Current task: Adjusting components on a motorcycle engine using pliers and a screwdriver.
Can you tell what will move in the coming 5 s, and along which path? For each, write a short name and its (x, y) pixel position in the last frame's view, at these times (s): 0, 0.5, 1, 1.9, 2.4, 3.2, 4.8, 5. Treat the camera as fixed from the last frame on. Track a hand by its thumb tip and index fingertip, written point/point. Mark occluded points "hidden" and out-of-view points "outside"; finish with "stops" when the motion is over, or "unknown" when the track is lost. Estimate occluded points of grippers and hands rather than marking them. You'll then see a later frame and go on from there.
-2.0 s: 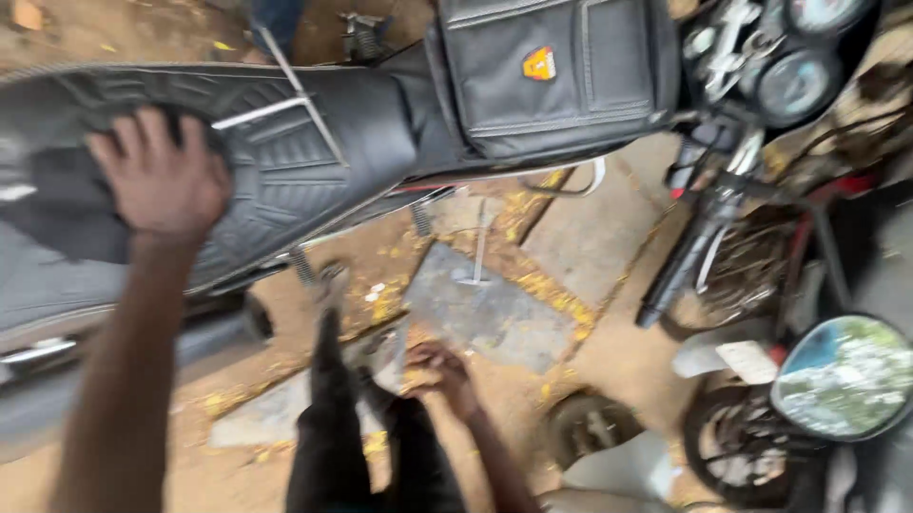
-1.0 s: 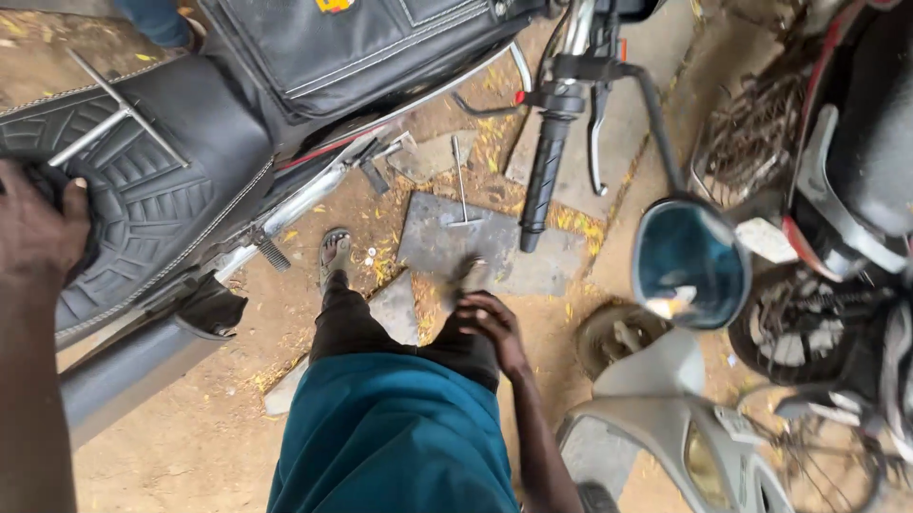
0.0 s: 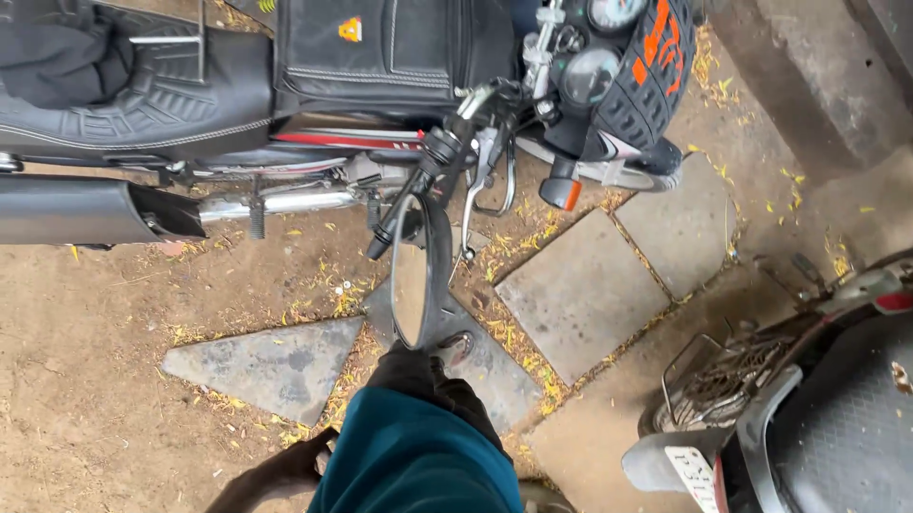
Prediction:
red-handled pliers: hidden hidden hidden hidden (399, 204) (452, 186) (403, 176) (395, 169)
left hand: (341, 485)/(343, 444) outside/(348, 499) (298, 466)/(311, 442) (448, 432)/(448, 416) (421, 466)/(417, 436) (409, 306)/(398, 292) (367, 195)/(367, 187) (364, 182)/(366, 180)

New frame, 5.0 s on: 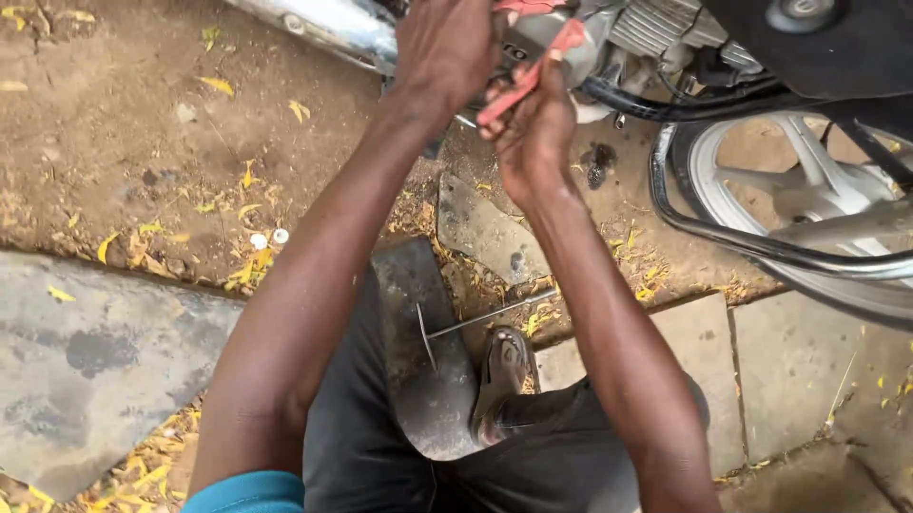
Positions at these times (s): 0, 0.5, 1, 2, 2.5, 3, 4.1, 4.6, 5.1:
red-handled pliers: (549, 43) (526, 48) (507, 64) (509, 96) hidden hidden (506, 142) stops
left hand: (493, 20)/(492, 19) (509, 37)/(481, 40) unknown
right hand: (556, 59)/(516, 82) (531, 51)/(490, 43) (545, 61)/(503, 61) (559, 57)/(542, 66) (516, 45)/(498, 59) (537, 63)/(515, 71) (645, 5)/(643, 11) outside unknown

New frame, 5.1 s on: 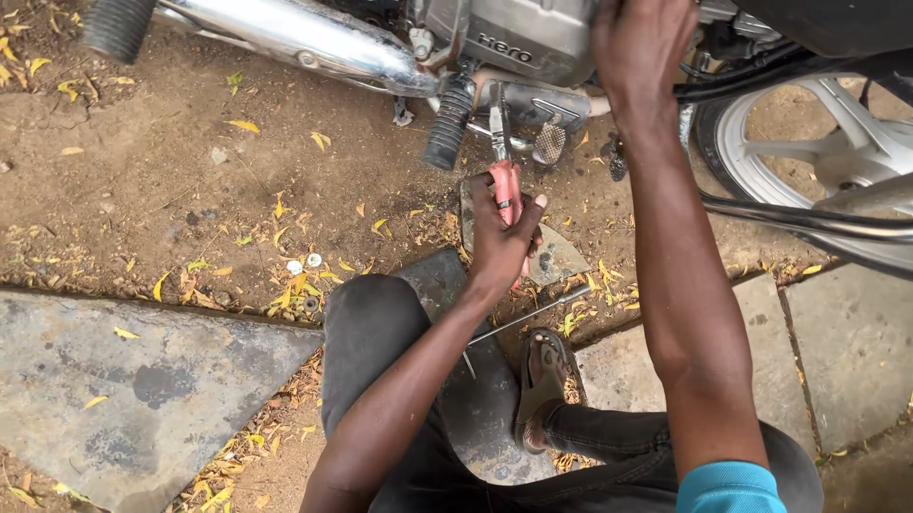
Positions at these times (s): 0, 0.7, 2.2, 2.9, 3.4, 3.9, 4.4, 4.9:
red-handled pliers: (505, 174) (505, 173) (501, 182) (505, 184) (496, 187) (489, 186) (480, 184) (481, 185)
left hand: (542, 201)/(506, 172) (541, 206)/(507, 171) (538, 201)/(507, 174) (540, 199)/(508, 170) (533, 197)/(502, 174) (525, 200)/(496, 174) (519, 199)/(485, 172) (519, 198)/(487, 173)

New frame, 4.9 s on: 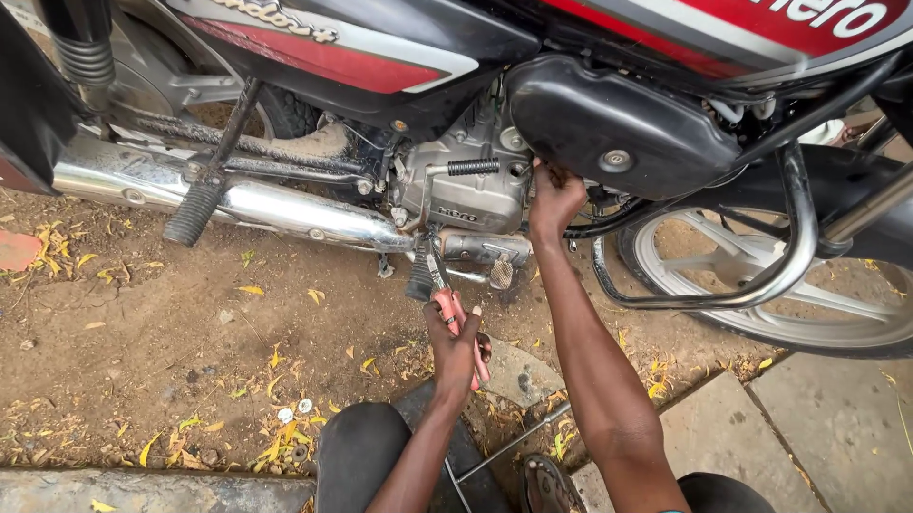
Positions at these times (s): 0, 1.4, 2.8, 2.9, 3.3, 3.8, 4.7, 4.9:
oil dipstick with black cap: (544, 170) (542, 175) (559, 220) (560, 219) (568, 220) (565, 220) (555, 200) (544, 214)
right hand: (535, 161)/(541, 156) (542, 190)/(547, 183) (569, 243)/(584, 229) (572, 241)/(588, 230) (576, 240)/(589, 228) (573, 241)/(589, 232) (559, 213)/(566, 196) (547, 227)/(550, 211)

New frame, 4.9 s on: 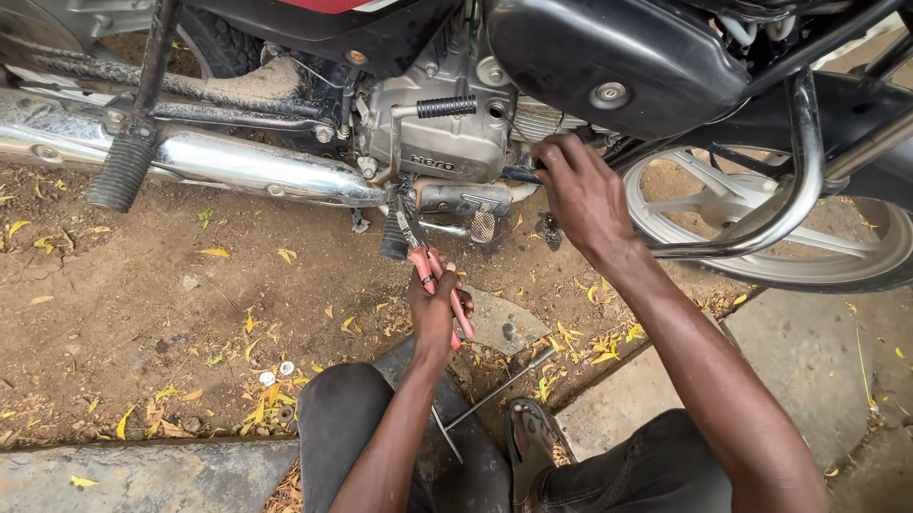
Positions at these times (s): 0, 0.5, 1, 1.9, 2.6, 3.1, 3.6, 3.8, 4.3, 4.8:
red-handled pliers: (425, 262) (410, 262) stops
left hand: (451, 274)/(442, 255) (436, 271)/(428, 252) (433, 269)/(425, 252) stops
right hand: (537, 172)/(540, 153) (541, 175)/(549, 155) (540, 175)/(553, 156) (531, 182)/(547, 171) (536, 171)/(552, 161) (541, 171)/(561, 151) (540, 174)/(561, 152) (538, 176)/(562, 154) (533, 182)/(548, 158) (531, 182)/(546, 160)

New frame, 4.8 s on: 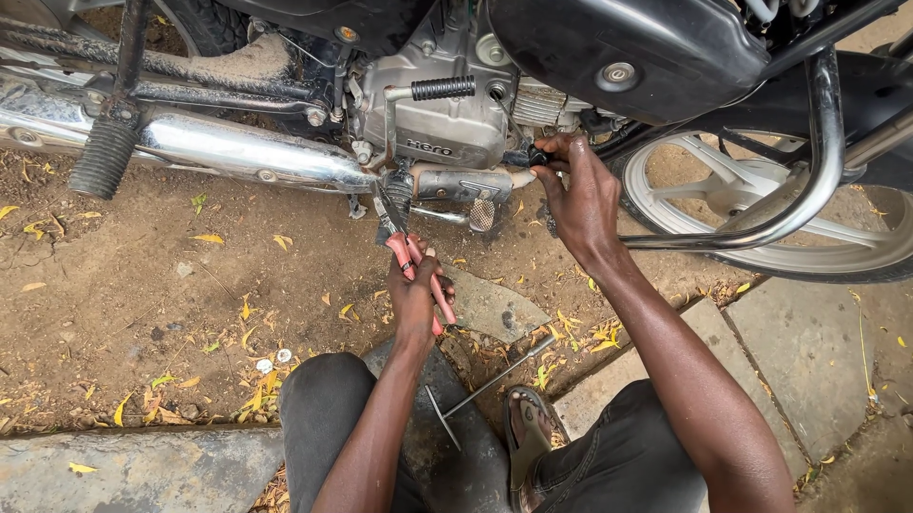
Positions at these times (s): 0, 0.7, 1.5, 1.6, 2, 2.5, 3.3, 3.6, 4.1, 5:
right hand: (534, 170)/(549, 148) (535, 162)/(555, 144) (534, 164)/(553, 149) (534, 164)/(552, 150) (537, 161)/(552, 145) (535, 161)/(556, 137) (530, 159)/(553, 138) (531, 157)/(554, 136) (533, 156)/(556, 136) (537, 153)/(561, 129)

